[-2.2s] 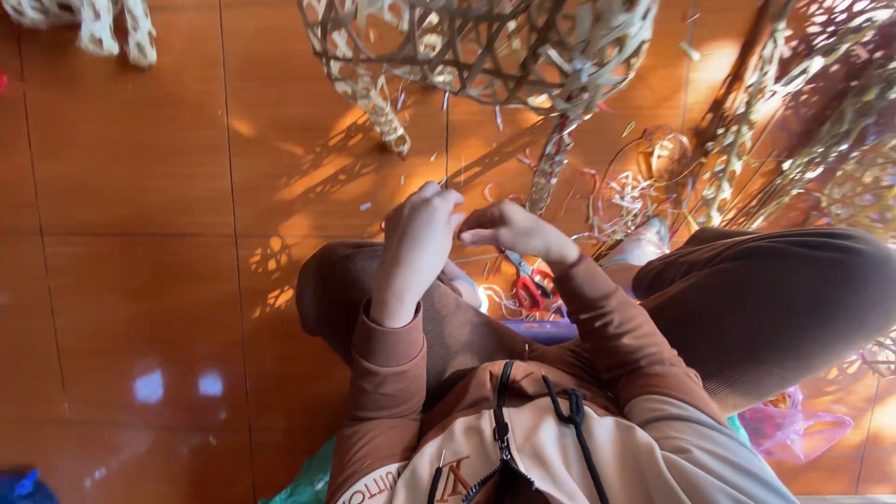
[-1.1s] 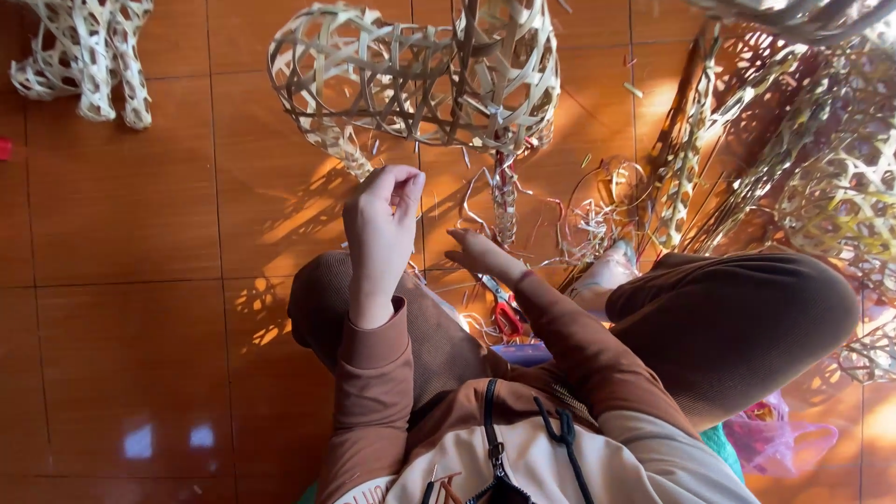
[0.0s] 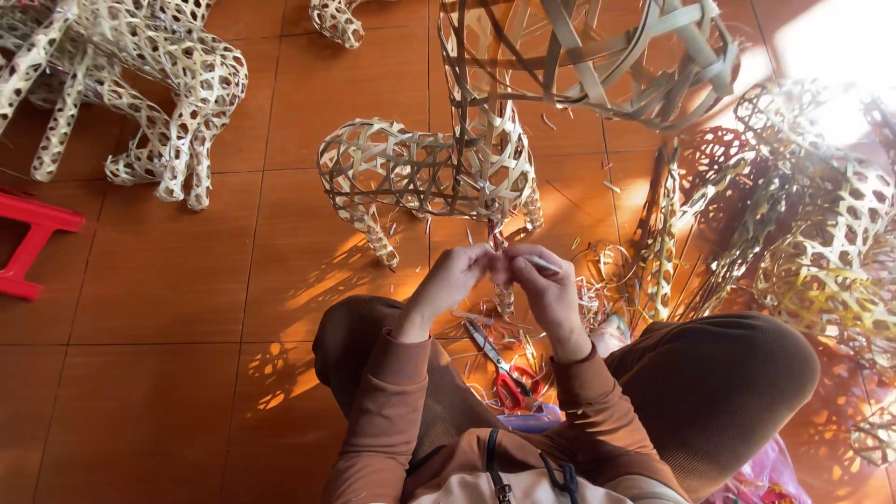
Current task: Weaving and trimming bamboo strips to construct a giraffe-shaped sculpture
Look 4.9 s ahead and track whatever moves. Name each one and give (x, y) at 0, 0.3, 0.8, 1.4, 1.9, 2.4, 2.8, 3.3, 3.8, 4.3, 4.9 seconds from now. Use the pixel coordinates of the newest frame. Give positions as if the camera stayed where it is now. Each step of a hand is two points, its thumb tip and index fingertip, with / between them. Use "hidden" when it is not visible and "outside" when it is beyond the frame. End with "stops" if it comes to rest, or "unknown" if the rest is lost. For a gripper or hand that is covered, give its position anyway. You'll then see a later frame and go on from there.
thin pale tying strip: (532, 262) (512, 257) (506, 222) (497, 217) (500, 208) (496, 214) (498, 215) (495, 222) (505, 233) (488, 253) (497, 248)
left hand: (496, 260)/(501, 271) (516, 267)/(514, 254) (478, 219)/(475, 211) (479, 213)/(491, 199) (482, 216)/(498, 203) (482, 215)/(499, 217) (479, 213)/(492, 218) (472, 226)/(475, 232) (498, 229)/(503, 230) (507, 231)/(507, 232) (507, 239)/(501, 246)
right hand: (512, 263)/(507, 251) (506, 272)/(504, 273) (533, 239)/(532, 244) (514, 219)/(515, 221) (511, 208)/(527, 190) (509, 213)/(508, 216) (512, 211)/(507, 210) (515, 227)/(520, 224) (514, 236)/(517, 232) (519, 219)/(507, 220) (519, 208)/(532, 197)

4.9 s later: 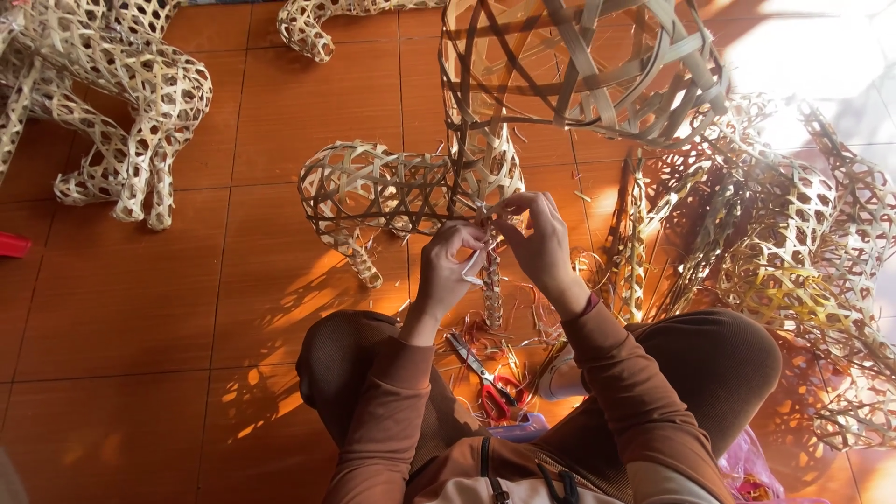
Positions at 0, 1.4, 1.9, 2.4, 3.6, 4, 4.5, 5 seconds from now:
thin pale tying strip: (476, 255) (478, 254) (478, 242) (471, 275) (490, 257) (522, 249) (506, 238) (495, 227)
left hand: (486, 246)/(480, 253) (485, 234)/(484, 243) (481, 238)/(481, 236) (484, 242)/(476, 257) (503, 235)/(500, 241) (500, 238)/(504, 241) (492, 235)/(497, 231) (487, 234)/(479, 229)
right hand: (496, 215)/(508, 204) (493, 228)/(480, 222) (488, 231)/(480, 232) (515, 218)/(515, 226) (515, 241)/(513, 249) (503, 252)/(503, 253) (505, 238)/(499, 240) (502, 237)/(491, 230)

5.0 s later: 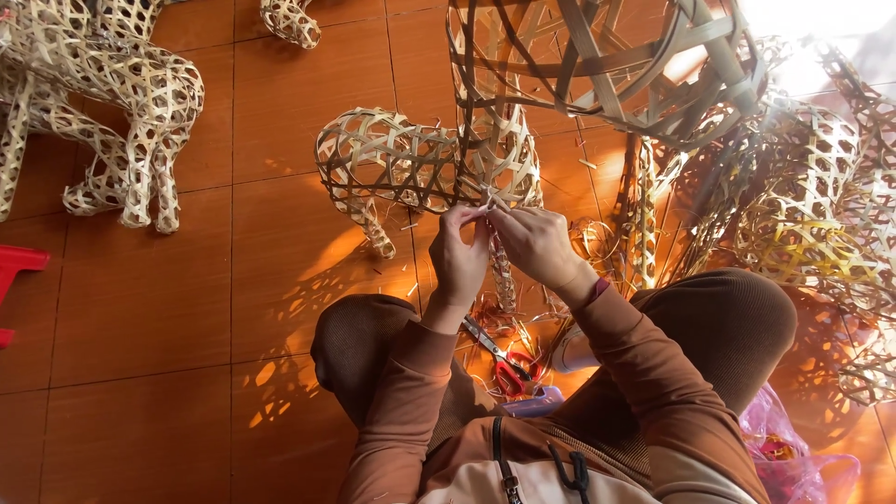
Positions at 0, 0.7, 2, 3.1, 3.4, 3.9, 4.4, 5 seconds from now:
woven bamboo giraffe sculpture: (477, 140) (477, 140) (477, 140) (477, 140) (477, 140) (491, 144) (495, 142) (492, 155)
red-handled scissors: (504, 358) (504, 358) (496, 343) (537, 240) (531, 257) (543, 208) (554, 224) (539, 220)
left hand: (483, 214)/(474, 209) (495, 218)/(492, 224) (495, 212)/(491, 220) (482, 220)/(489, 230) (491, 232)/(491, 239) (519, 235)/(513, 232) (521, 222)/(520, 230) (509, 231)/(509, 235)
right hand: (497, 215)/(486, 209) (508, 187)/(506, 200) (500, 350)/(502, 341) (531, 258)/(526, 265) (516, 282)/(522, 262) (528, 217)/(543, 203) (535, 225)/(544, 207) (523, 217)/(529, 200)

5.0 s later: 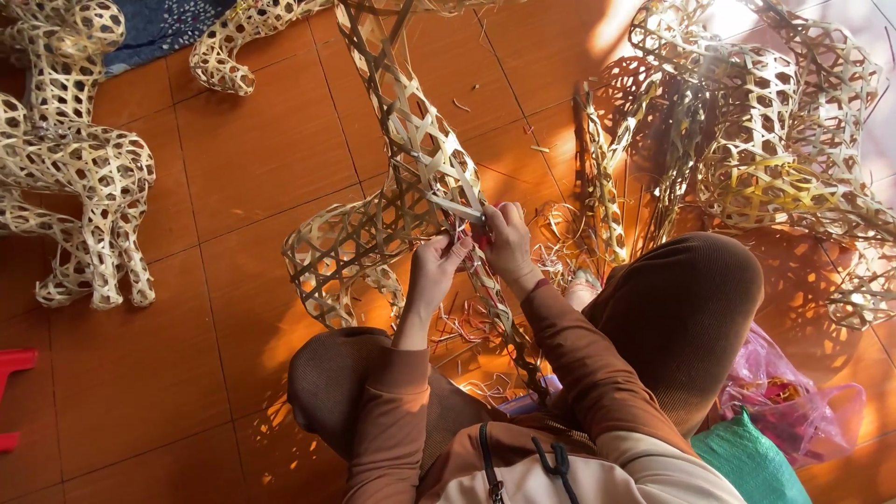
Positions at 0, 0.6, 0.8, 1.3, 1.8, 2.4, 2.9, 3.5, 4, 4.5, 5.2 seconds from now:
woven bamboo giraffe sculpture: (424, 175) (418, 177) (415, 176) (421, 150) (417, 145) (424, 159) (418, 144) (421, 164) (416, 180) (422, 177) (422, 175)
red-handled scissors: (484, 228) (476, 230) (475, 228) (496, 266) stops
left hand: (465, 242)/(468, 245) (467, 238)/(463, 257) (468, 240)/(463, 259) (451, 245)/(447, 250) (404, 244)/(390, 217) (397, 236)/(388, 216) (390, 223)/(370, 198) (425, 234)/(415, 225) (438, 244)/(458, 272) (452, 236)/(459, 271) (451, 224)/(458, 249)
right hand: (478, 224)/(479, 207) (480, 235)/(482, 213) (468, 228)/(481, 221) (511, 231)/(524, 207) (481, 225)/(484, 211) (493, 223)/(485, 213) (503, 199)/(485, 195) (487, 216)/(488, 189) (489, 200)/(478, 187) (477, 199)/(478, 175) (506, 206)/(496, 176)

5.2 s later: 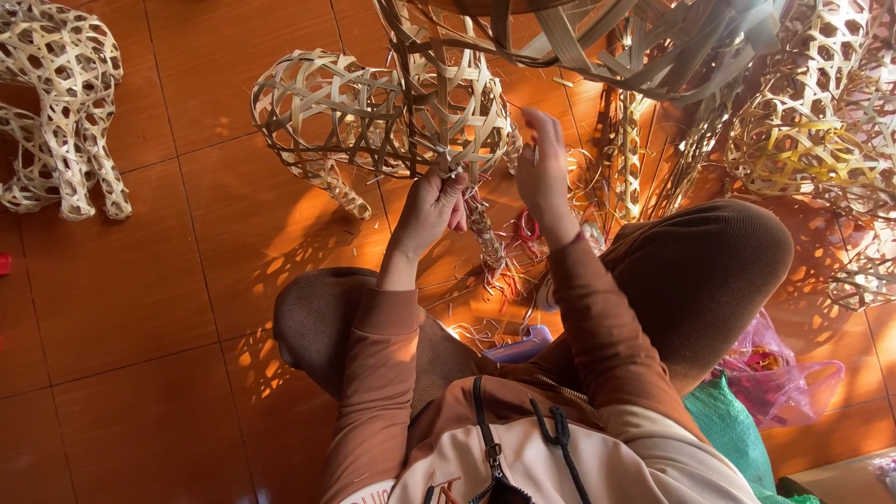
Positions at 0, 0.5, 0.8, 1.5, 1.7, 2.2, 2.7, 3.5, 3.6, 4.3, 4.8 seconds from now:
woven bamboo giraffe sculpture: (437, 105) (433, 105) (434, 104) (426, 108) (398, 114) (285, 143) (349, 119) (370, 125) (373, 124) (375, 132) (373, 132)
thin white tying strip: hidden hidden hidden hidden hidden (482, 237) (483, 167) (424, 181) (425, 184) (443, 185) (421, 188)
left hand: (465, 169)/(469, 197) (464, 170)/(472, 212) (461, 169)/(471, 184) (457, 165)/(471, 155) (442, 157)/(456, 144) (347, 152)/(360, 147) (392, 155)/(413, 188) (398, 192)/(407, 192) (401, 204)/(399, 191) (407, 204)/(411, 204) (406, 204)/(410, 205)
right hand: (524, 149)/(517, 112) (465, 185)/(474, 173) (465, 182)/(473, 180) (514, 185)/(511, 181) (516, 228)/(517, 230) (479, 248)/(484, 251) (486, 174)/(490, 177) (436, 177)/(427, 175) (437, 179)/(427, 178) (468, 181)/(462, 181) (431, 181)/(426, 189)

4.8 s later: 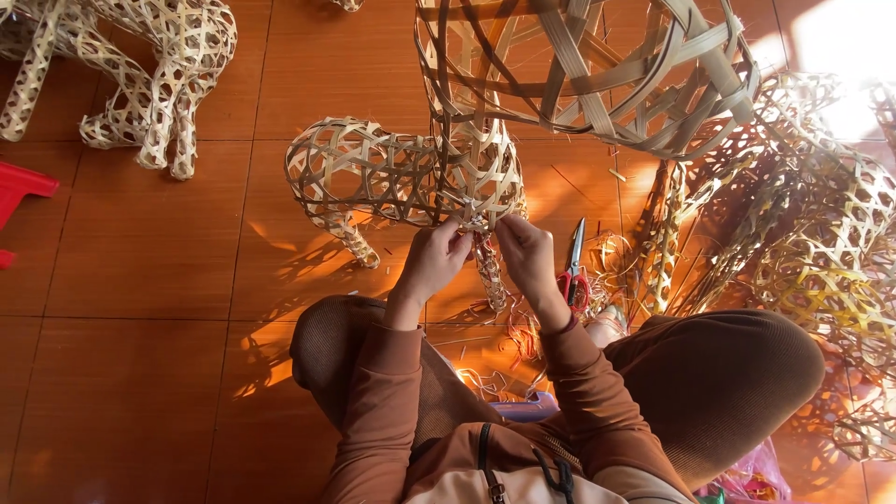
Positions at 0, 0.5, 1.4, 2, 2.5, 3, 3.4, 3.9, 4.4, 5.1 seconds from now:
woven bamboo giraffe sculpture: (459, 165) (455, 165) (471, 158) (478, 156) (499, 160) (515, 164) (512, 169) (520, 174) (520, 175) (511, 175)
thin white tying strip: (484, 225) (481, 226) (483, 220) (494, 221) (504, 213) (521, 210) (524, 215) (532, 227) (529, 234) (527, 233)
left hand: (468, 235)/(470, 237) (469, 235)/(462, 240) (483, 232)/(490, 220) (488, 228)/(497, 234) (494, 210)/(483, 225) (508, 228)/(517, 223) (490, 234)/(495, 239) (521, 241)/(517, 251) (528, 240)/(528, 242) (522, 242)/(524, 246)
right hand: (496, 221)/(489, 228) (494, 226)/(497, 246) (491, 232)/(485, 231) (496, 231)/(492, 235) (510, 239)/(509, 239) (516, 236)/(517, 229) (555, 221)/(543, 209) (550, 228)/(541, 225) (534, 241)/(538, 242) (539, 240)/(531, 238)

